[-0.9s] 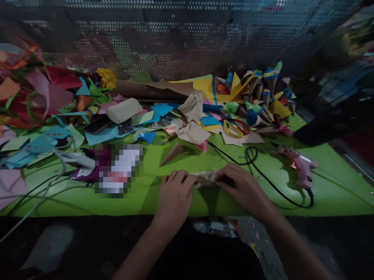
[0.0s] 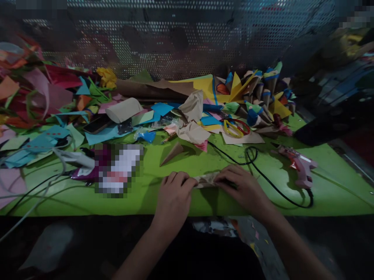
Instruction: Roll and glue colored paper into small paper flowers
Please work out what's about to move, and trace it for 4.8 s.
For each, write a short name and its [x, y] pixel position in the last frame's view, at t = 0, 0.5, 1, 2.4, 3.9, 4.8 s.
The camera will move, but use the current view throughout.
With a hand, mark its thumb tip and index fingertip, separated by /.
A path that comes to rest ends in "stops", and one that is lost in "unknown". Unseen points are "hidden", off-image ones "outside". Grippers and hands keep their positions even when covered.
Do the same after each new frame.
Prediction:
brown paper cone: [174, 152] [174, 152] [174, 152] [174, 152] [182, 150] [185, 150]
beige tissue paper: [206, 180] [206, 180] [203, 181] [226, 169] [202, 152] [200, 147]
left hand: [187, 186]/[196, 184] [191, 184]/[194, 184] [192, 183]/[193, 178] [201, 173]/[202, 177] [187, 152]/[188, 146] [187, 153]/[188, 150]
right hand: [217, 181]/[216, 183] [218, 180]/[218, 182] [218, 179]/[219, 182] [212, 175]/[211, 170] [194, 148]/[185, 147] [199, 144]/[195, 145]

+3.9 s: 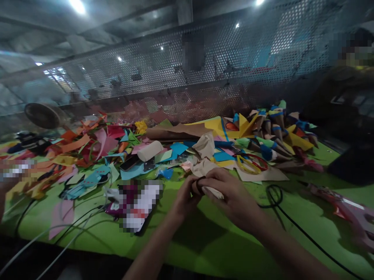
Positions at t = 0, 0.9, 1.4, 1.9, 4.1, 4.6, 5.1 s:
beige tissue paper: [213, 192] [210, 187] [201, 186] hidden hidden hidden hidden
right hand: [206, 188]/[197, 187] [210, 184]/[206, 186] [204, 190]/[196, 184] [197, 200]/[196, 196] [196, 201]/[197, 197] [196, 201]/[198, 199] [206, 186]/[200, 181]

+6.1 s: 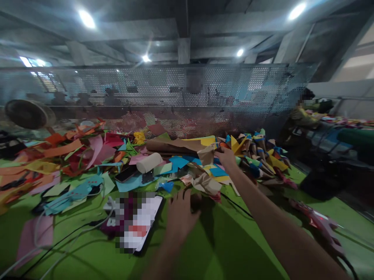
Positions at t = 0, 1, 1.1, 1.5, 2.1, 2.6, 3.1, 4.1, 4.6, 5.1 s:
beige tissue paper: [208, 153] [216, 244] [218, 245] [219, 246] [219, 240] [218, 240] [218, 240] [216, 239] [217, 235] [217, 236]
left hand: [195, 209]/[191, 191] [199, 241]/[195, 211] [201, 251]/[203, 225] outside/[217, 261] [207, 264]/[211, 262] [202, 250]/[203, 250] [209, 260]/[209, 253] [205, 259]/[210, 251] [205, 241]/[207, 241] [208, 247]/[208, 248]
right hand: [212, 150]/[213, 150] [240, 265]/[226, 243] [242, 272]/[228, 244] [249, 269]/[240, 262] [246, 259]/[245, 263] [241, 246]/[236, 241] [239, 259]/[236, 257] [236, 255]/[233, 252] [232, 239]/[232, 241] [231, 245]/[230, 247]

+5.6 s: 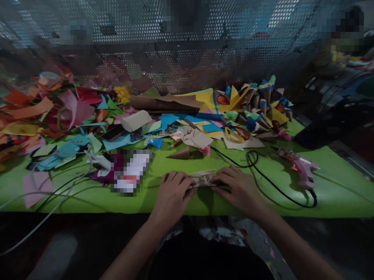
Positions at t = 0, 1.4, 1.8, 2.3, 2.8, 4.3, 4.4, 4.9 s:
beige tissue paper: [203, 178] [204, 182] [212, 172] [221, 150] [222, 143] [198, 152] [201, 152] [204, 156]
left hand: [193, 187]/[195, 185] [195, 186]/[197, 181] [197, 178]/[201, 181] [180, 159]/[179, 145] [184, 156]/[185, 149] [193, 163]/[192, 156] stops
right hand: [213, 184]/[212, 184] [218, 181]/[214, 183] [217, 177]/[209, 168] [219, 152]/[218, 150] [217, 146]/[217, 144] [196, 153]/[195, 153] stops

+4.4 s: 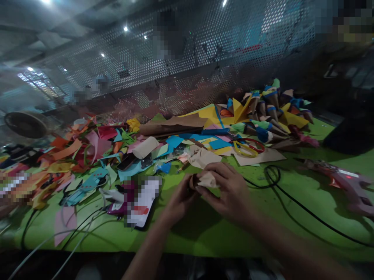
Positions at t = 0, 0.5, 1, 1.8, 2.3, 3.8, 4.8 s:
beige tissue paper: [206, 180] [211, 184] [216, 181] [204, 183] hidden hidden hidden
left hand: [202, 190]/[200, 181] [203, 188]/[201, 183] [201, 189]/[200, 182] [202, 193]/[199, 185] [202, 188]/[196, 187] [198, 192]/[198, 186] [199, 196]/[198, 190]
right hand: [201, 183]/[200, 179] [201, 181]/[202, 179] [206, 179]/[204, 178] [204, 181]/[200, 183] [206, 184]/[193, 180] [201, 183]/[199, 189] [207, 181]/[201, 190]

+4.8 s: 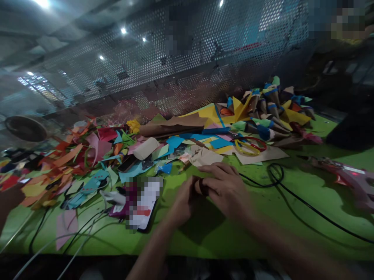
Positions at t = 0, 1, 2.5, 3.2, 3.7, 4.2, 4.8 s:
left hand: [201, 196]/[201, 190] [200, 193]/[199, 185] [207, 194]/[202, 186] [202, 191]/[196, 180] [203, 193]/[199, 183] [203, 192]/[198, 182] [206, 193]/[200, 179]
right hand: [209, 181]/[203, 190] [202, 189]/[198, 193] [204, 182]/[203, 187] [205, 189]/[199, 187] [200, 208]/[194, 191] [207, 199]/[195, 186] [203, 203]/[192, 190]

